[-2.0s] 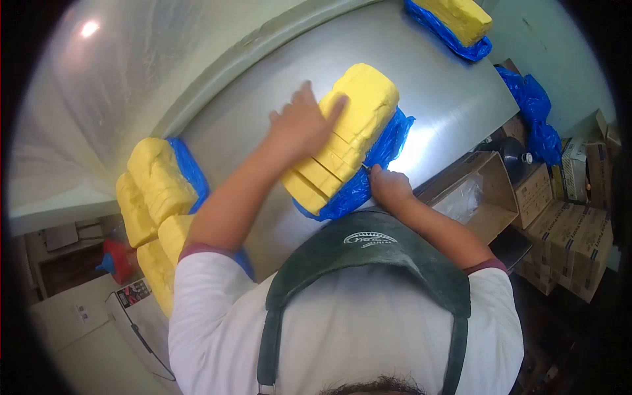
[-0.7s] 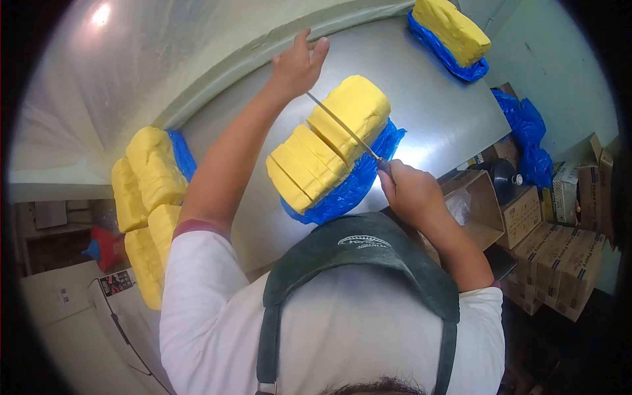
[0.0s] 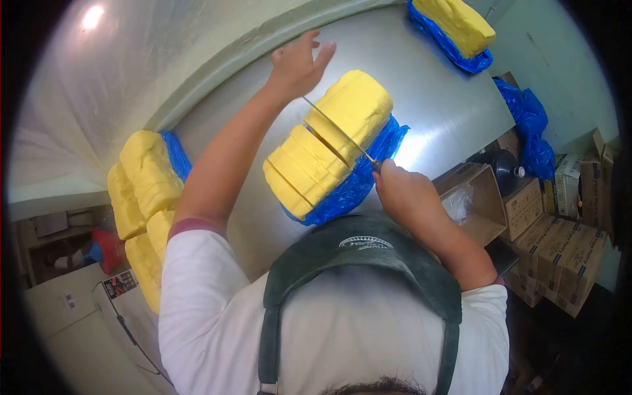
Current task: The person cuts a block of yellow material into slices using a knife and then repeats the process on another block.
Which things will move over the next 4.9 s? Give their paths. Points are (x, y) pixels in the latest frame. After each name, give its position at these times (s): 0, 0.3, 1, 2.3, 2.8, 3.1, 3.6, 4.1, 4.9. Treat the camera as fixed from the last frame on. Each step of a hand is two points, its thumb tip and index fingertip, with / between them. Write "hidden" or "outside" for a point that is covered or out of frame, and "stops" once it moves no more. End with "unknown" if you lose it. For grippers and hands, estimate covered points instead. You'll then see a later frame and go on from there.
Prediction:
long kitchen knife: (354, 144) (349, 143) (348, 151) (352, 174) (350, 169) (381, 208) (376, 157) (369, 156) (358, 155)
left hand: (333, 44)/(315, 32) (333, 56)/(317, 47) (330, 80)/(321, 75) (361, 129)/(322, 97) (371, 155)/(315, 100) (356, 128)/(308, 85) (361, 46)/(338, 14) (369, 64)/(355, 34) (354, 71)/(349, 61)
right hand: (376, 174)/(391, 176) (372, 172)/(385, 174) (374, 174)/(378, 175) (360, 191)/(368, 193) (364, 191)/(369, 190) (413, 249)/(419, 248) (397, 199)/(411, 201) (389, 196)/(403, 202) (377, 192)/(388, 196)

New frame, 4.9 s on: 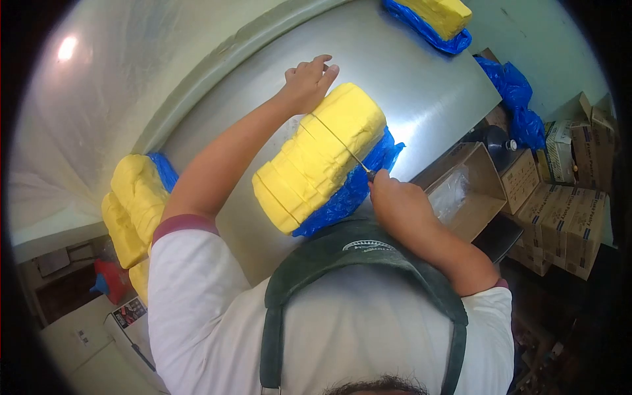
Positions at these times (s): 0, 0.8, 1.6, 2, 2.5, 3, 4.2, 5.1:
long kitchen knife: (350, 151) (348, 157) (348, 159) (350, 158) (367, 177) (425, 160) (364, 145) (358, 149)
left hand: (334, 67)/(328, 58) (335, 86)/(326, 78) (325, 71)/(309, 77) (368, 130)/(313, 86) (369, 134)/(318, 85) (318, 35)/(292, 26) (350, 48)/(331, 34) (348, 70)/(337, 66)
right hand: (374, 185)/(385, 189) (372, 182)/(376, 184) (366, 180)/(370, 180) (368, 178)/(371, 177) (399, 212)/(398, 210) (456, 214)/(459, 214) (387, 184)/(400, 188) (383, 181)/(388, 181)

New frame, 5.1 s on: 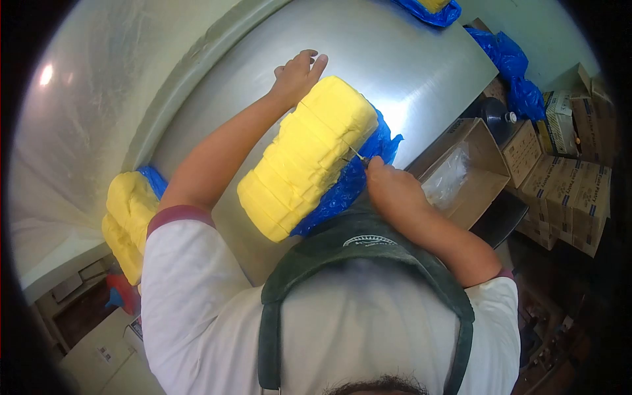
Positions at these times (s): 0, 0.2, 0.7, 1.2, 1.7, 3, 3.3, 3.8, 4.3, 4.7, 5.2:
long kitchen knife: (346, 142) (347, 144) (351, 149) (351, 147) (351, 147) (366, 138) (364, 138) (364, 135) (363, 136) (363, 140) (363, 143)
left hand: (325, 56)/(314, 53) (326, 61)/(316, 58) (336, 79)/(321, 63) (341, 82)/(311, 73) (358, 145)/(315, 72) (331, 10)/(306, 2) (341, 22)/(320, 11) (343, 24)/(328, 19) (352, 43)/(338, 43) (351, 51)/(340, 51) (350, 61)/(341, 59)
right hand: (375, 174)/(380, 173) (375, 173)/(380, 172) (372, 169)/(377, 168) (366, 166)/(376, 165) (373, 168)/(376, 164) (392, 186)/(407, 187) (389, 181)/(404, 185) (388, 179)/(404, 183) (394, 180)/(400, 180) (389, 176)/(395, 177) (387, 173)/(392, 173)

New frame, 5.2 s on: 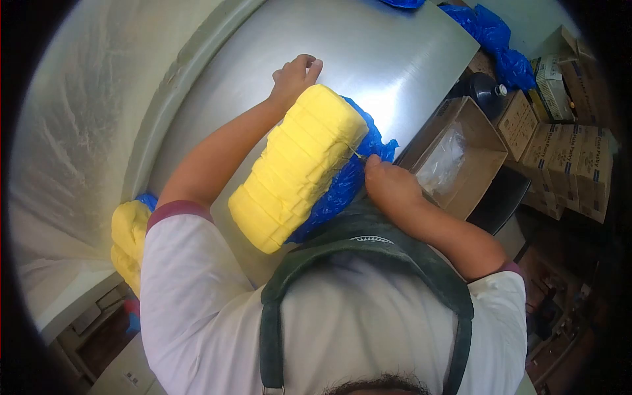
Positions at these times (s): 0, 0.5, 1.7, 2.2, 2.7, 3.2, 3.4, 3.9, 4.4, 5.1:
long kitchen knife: (347, 143) (349, 146) (364, 164) (412, 158) (360, 131) (358, 128) (356, 127) (357, 131) (358, 134) (361, 140)
left hand: (321, 61)/(313, 60) (328, 76)/(315, 60) (358, 138)/(318, 64) outside (327, 13)/outside (322, 18)/(292, 6) (332, 26)/(304, 16) unknown
right hand: (375, 170)/(380, 169) (370, 166)/(375, 167) (392, 194)/(395, 188) (449, 205)/(454, 202) (391, 170)/(403, 170) (389, 169)/(400, 170) (390, 170)/(399, 169) (384, 163)/(396, 162) (388, 162)/(391, 161) (380, 155)/(384, 156)

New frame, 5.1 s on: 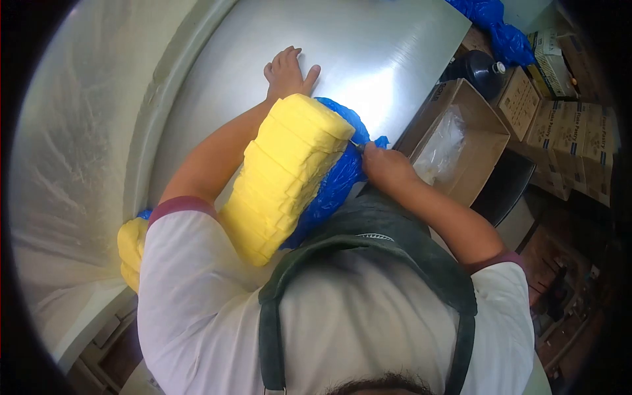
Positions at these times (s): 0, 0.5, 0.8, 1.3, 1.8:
long kitchen knife: (348, 139) (345, 136) (343, 135) (349, 141) (434, 205)
left hand: (318, 68)/(297, 48) (311, 34)/(305, 33) (354, 137)/(335, 102) (350, 137)/(338, 107) (352, 138)/(335, 97)
right hand: (368, 154)/(374, 153) (370, 153)/(372, 152) (370, 151)/(373, 150) (368, 154)/(374, 153) (470, 233)/(479, 229)

